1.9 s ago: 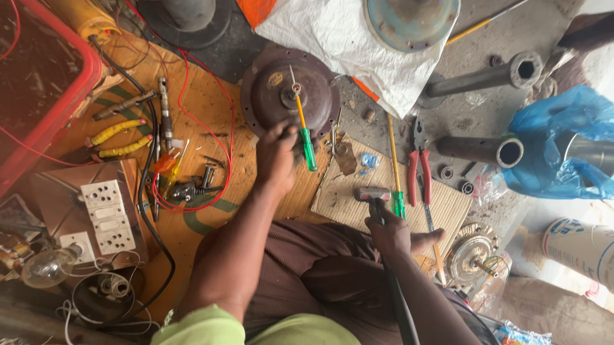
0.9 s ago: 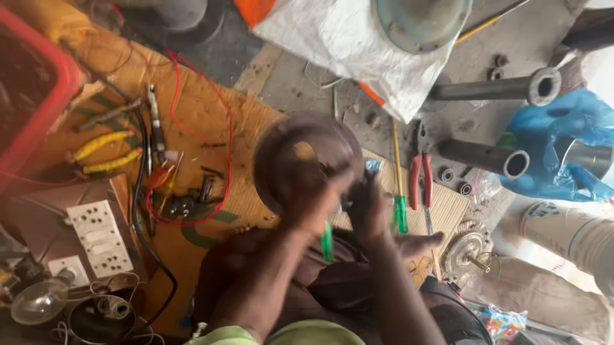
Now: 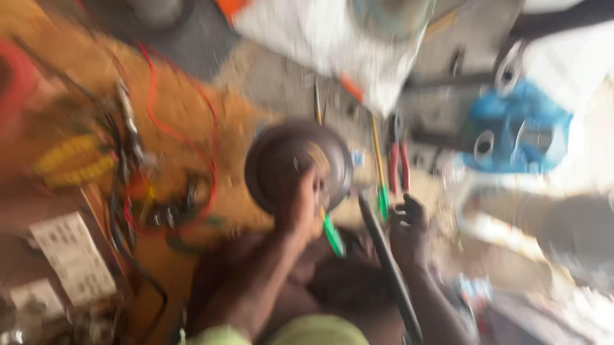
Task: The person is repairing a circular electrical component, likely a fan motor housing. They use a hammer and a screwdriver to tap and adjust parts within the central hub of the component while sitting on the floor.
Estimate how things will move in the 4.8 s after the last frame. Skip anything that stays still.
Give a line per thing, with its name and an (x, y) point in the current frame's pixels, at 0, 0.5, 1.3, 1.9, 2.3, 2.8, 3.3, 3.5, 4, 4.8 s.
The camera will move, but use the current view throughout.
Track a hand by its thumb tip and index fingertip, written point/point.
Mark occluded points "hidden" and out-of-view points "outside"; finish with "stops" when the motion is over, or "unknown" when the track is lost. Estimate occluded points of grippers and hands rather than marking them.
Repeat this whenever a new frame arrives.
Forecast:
brown round fan motor housing: (299, 170) (280, 166) (269, 159) (276, 164) (260, 158) (266, 161) (266, 163) (266, 163) (260, 168) (265, 164)
green-handled screwdriver with short yellow shaft: (325, 220) (312, 209) (299, 202) (304, 211) (290, 204) (294, 207) (295, 208) (296, 209) (300, 217) (296, 209)
hammer with dark metal handle: (389, 268) (390, 238) (385, 265) (369, 230) (383, 262) (380, 261) (379, 263) (378, 264) (374, 230) (397, 245)
left hand: (322, 158)/(317, 171) (307, 159)/(299, 173) (286, 153)/(279, 164) (302, 161)/(294, 169) (280, 150)/(276, 162) (290, 156)/(281, 169) (292, 156)/(283, 168) (292, 157)/(284, 170) (294, 156)/(297, 168) (290, 158)/(286, 169)
right hand: (375, 215)/(392, 203) (390, 192)/(389, 181) (380, 221)/(372, 224) (389, 178)/(378, 181) (375, 212)/(364, 222) (372, 214)/(362, 226) (369, 222)/(361, 218) (366, 229)/(366, 214) (369, 188)/(366, 182) (390, 210)/(383, 207)

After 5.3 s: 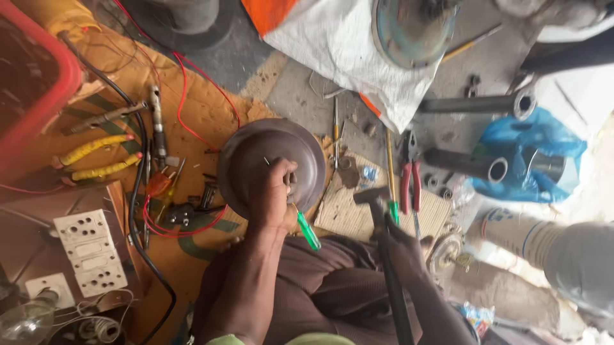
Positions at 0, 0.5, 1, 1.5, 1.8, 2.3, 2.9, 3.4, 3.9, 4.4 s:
brown round fan motor housing: (272, 171) (275, 170) (285, 176) (270, 177) (302, 179) (347, 239) (297, 167) (284, 178) stops
green-handled screwdriver with short yellow shaft: (298, 214) (298, 230) (312, 224) (301, 225) (335, 234) (383, 268) (334, 224) (315, 223) stops
hammer with dark metal handle: (391, 270) (390, 285) (433, 258) (402, 269) (395, 260) (395, 260) (395, 260) (389, 269) stops
left hand: (290, 162)/(288, 169) (308, 166)/(303, 175) (314, 170)/(307, 178) (299, 168)/(298, 179) (338, 186)/(331, 199) (391, 230)/(387, 241) (335, 162)/(329, 173) (315, 168)/(306, 177) stops
right hand: (381, 231)/(380, 222) (381, 251)/(384, 237) (439, 212)/(432, 206) (398, 228)/(389, 232) (356, 233)/(361, 224) (314, 193)/(317, 179) (411, 267)/(417, 260) (387, 266)/(395, 259) stops

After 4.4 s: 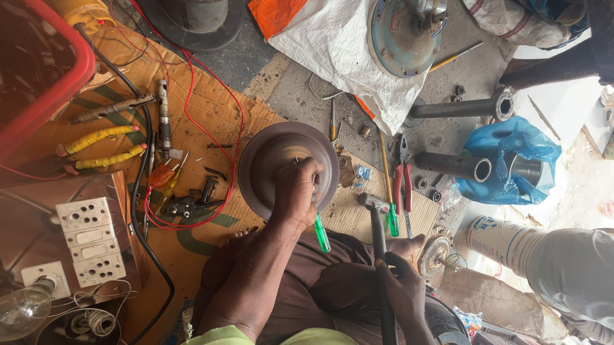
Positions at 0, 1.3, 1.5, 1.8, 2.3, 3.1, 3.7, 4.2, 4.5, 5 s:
brown round fan motor housing: (288, 172) (305, 181) (304, 181) (301, 180) (302, 179) (357, 204) (351, 198) (340, 194) stops
green-handled screwdriver with short yellow shaft: (317, 217) (325, 234) (324, 233) (323, 232) (323, 232) (334, 230) (281, 228) (239, 226) stops
hammer with dark metal handle: (382, 270) (399, 293) stops
left hand: (319, 165)/(309, 174) (338, 182)/(328, 189) (337, 182)/(328, 189) (335, 181)/(326, 188) (334, 181)/(326, 189) (334, 177)/(320, 187) (286, 207)/(289, 205) (300, 160)/(300, 156) (308, 158)/(306, 148) (300, 142)/(306, 152)
right hand: (379, 262)/(388, 256) (361, 207)/(331, 204) (356, 208)/(326, 206) (353, 207)/(323, 206) (350, 202)/(316, 203) (374, 215)/(370, 221) (354, 202)/(367, 189) (346, 194)/(365, 175) (345, 196)/(379, 175) (342, 198)/(381, 175)

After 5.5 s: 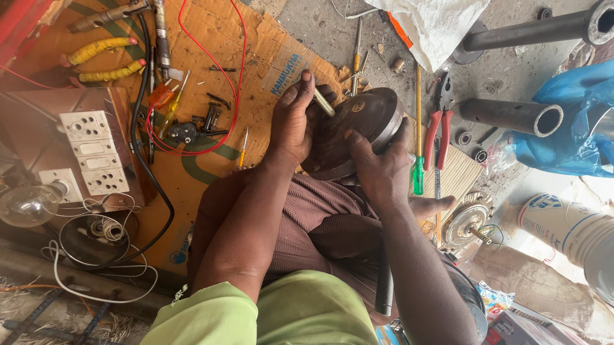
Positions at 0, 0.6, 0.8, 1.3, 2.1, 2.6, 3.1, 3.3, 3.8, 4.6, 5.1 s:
brown round fan motor housing: (353, 133) (353, 133) (352, 135) (357, 151) (368, 93) (336, 110) (352, 136) (353, 135) (342, 123) (336, 119) (337, 121)
green-handled screwdriver with short yellow shaft: (241, 160) (241, 160) (241, 160) (241, 160) (236, 125) (234, 107) (334, 197) (397, 187) (393, 177) (427, 183) (423, 177)
dark gray spool-shaped stand: hidden hidden hidden outside (293, 114) hidden hidden hidden hidden hidden hidden
left hand: (306, 75)/(320, 79) (332, 100)/(324, 91) (323, 65)/(300, 70) outside (240, 113)/(240, 105) (245, 124)/(236, 120) (333, 202)/(324, 181) (363, 145)/(355, 107) (361, 125)/(357, 104) (368, 121)/(358, 96) (369, 120)/(349, 104)
right hand: (351, 136)/(409, 120) (354, 137)/(407, 119) (358, 137)/(377, 124) (369, 182)/(364, 177) (399, 148)/(388, 132) (334, 179)/(321, 180) (343, 233)/(341, 194) (397, 219)/(395, 192) (403, 219)/(405, 192) (436, 197)/(463, 166) (434, 227)/(441, 191)

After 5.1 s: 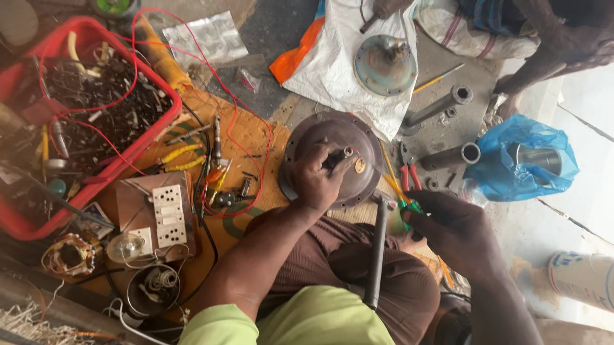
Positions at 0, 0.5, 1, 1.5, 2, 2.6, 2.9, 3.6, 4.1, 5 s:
green-handled screwdriver with short yellow shaft: (398, 193) (398, 195) (393, 195) (382, 210) (383, 213) (385, 214) (385, 215) (374, 218) (363, 218) (367, 195)
left hand: (352, 159)/(338, 150) (344, 159)/(342, 148) (343, 162)/(342, 145) (342, 164)/(345, 150) (340, 162)/(346, 152) (346, 173)/(341, 151) (346, 175)/(342, 151) (341, 165)/(346, 150) (343, 165)/(345, 156) (342, 157)/(345, 152)
right hand: (414, 219)/(412, 198) (409, 212)/(412, 196) (398, 210)/(402, 196) (387, 222)/(383, 211) (389, 225)/(383, 213) (390, 227)/(384, 216) (391, 228)/(385, 217) (381, 233)/(376, 220) (367, 232)/(363, 218) (367, 217)/(368, 201)

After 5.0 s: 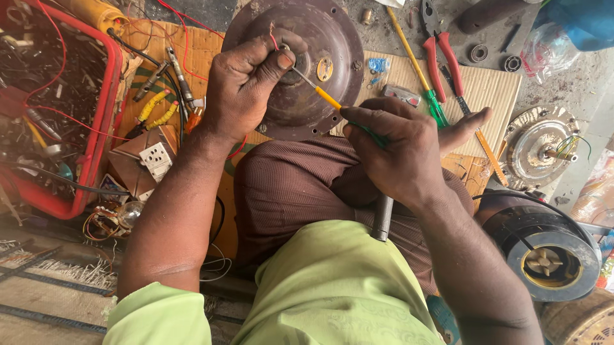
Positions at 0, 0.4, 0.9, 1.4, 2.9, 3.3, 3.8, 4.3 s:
green-handled screwdriver with short yellow shaft: (338, 106) (325, 118) (338, 126) (332, 120) (341, 119) (319, 127) (313, 128) (310, 141)
left hand: (290, 58)/(299, 48) (296, 61)/(292, 45) (286, 73)/(283, 56) (283, 72)/(285, 55) (278, 74)/(283, 53) (287, 77)/(280, 53) (283, 73)/(282, 51) (290, 77)/(286, 61)
right hand: (350, 134)/(346, 112) (332, 144)/(332, 123) (345, 145)/(342, 128) (340, 146)/(340, 125) (351, 142)/(350, 121) (321, 152)/(326, 133) (312, 136)/(309, 132) (310, 117)/(293, 133)

